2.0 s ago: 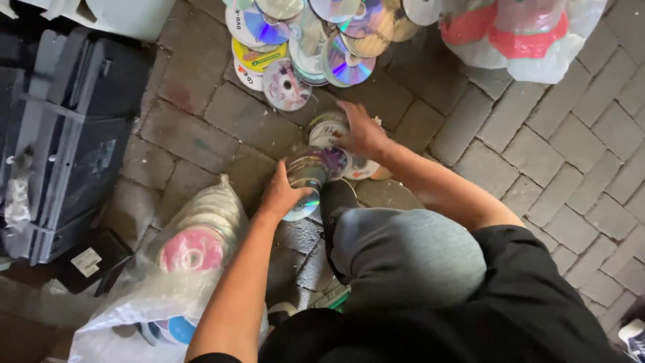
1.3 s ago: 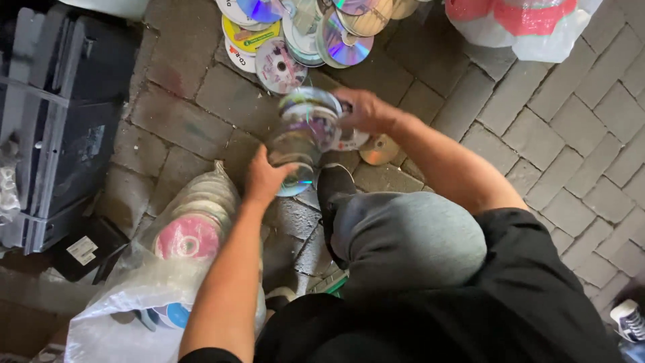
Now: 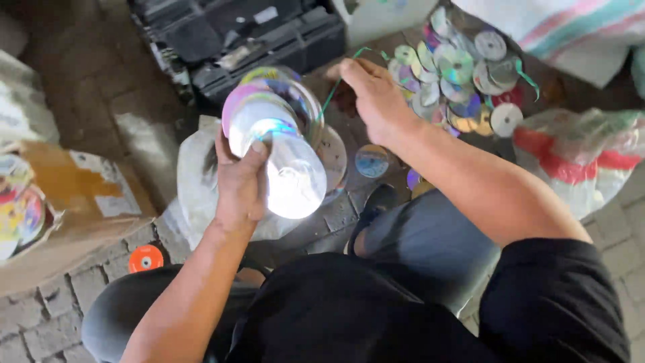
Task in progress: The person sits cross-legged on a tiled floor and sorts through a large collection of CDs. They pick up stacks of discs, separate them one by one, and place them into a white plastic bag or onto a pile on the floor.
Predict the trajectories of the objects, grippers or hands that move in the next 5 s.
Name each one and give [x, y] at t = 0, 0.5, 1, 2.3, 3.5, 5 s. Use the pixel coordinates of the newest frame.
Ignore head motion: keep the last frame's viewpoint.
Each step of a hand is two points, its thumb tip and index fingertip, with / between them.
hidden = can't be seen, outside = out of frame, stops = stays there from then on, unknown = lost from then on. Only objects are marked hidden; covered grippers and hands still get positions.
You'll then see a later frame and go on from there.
stack of assorted CDs: [276, 139] [217, 172] [176, 178] [186, 185] [193, 176] [115, 187]
green plastic string: [334, 91] [332, 106] [583, 115] hidden hidden hidden
left hand: [261, 143]/[230, 119] [194, 187]/[174, 165] [157, 196]/[139, 183] [122, 207]/[160, 174] [208, 209]/[212, 181] [145, 199]/[129, 192]
right hand: [345, 62]/[330, 73] [410, 49]/[411, 53] outside [220, 194]/[237, 151] [231, 193]/[243, 164] [259, 169]/[257, 168]

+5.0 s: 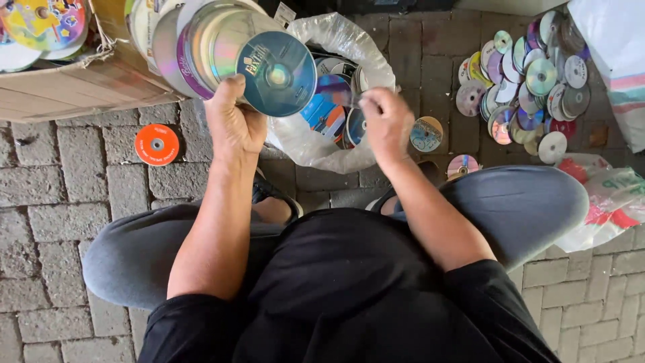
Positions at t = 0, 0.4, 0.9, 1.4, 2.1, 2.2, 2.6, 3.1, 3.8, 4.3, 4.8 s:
stack of assorted CDs: [214, 48] [219, 48] [217, 49] [207, 44] [246, 46] [259, 51] [248, 51] [263, 50] [267, 50] [239, 46] [225, 40]
white and silver CD: [345, 94] [342, 98] [335, 103] [328, 91] hidden hidden hidden hidden hidden hidden hidden
teal FaxTalk CD: [277, 75] [282, 73] [280, 73] [270, 69] [306, 90] [315, 98] [346, 83] hidden hidden [317, 93] [317, 93]
pair of CDs, one with a lime-green label: hidden hidden hidden hidden hidden hidden [284, 75] [303, 87] [326, 91] [370, 64] [333, 84]
left hand: [243, 79]/[224, 62] [247, 75]/[227, 59] [245, 77]/[231, 57] [237, 75]/[220, 57] [281, 85]/[260, 61] [293, 88]/[268, 64] [263, 84]/[258, 64] [285, 90]/[267, 60] [291, 90]/[273, 67] [256, 72]/[246, 57] [241, 67]/[235, 50]
right hand: [363, 97]/[364, 96] [350, 110]/[354, 94] [353, 102]/[366, 72] [346, 98]/[347, 101] [346, 92]/[347, 81] [341, 98]/[345, 85] [368, 89]/[373, 79] [347, 92]/[352, 76] [342, 98]/[348, 85] [383, 76]/[396, 64] [347, 100]/[340, 100]

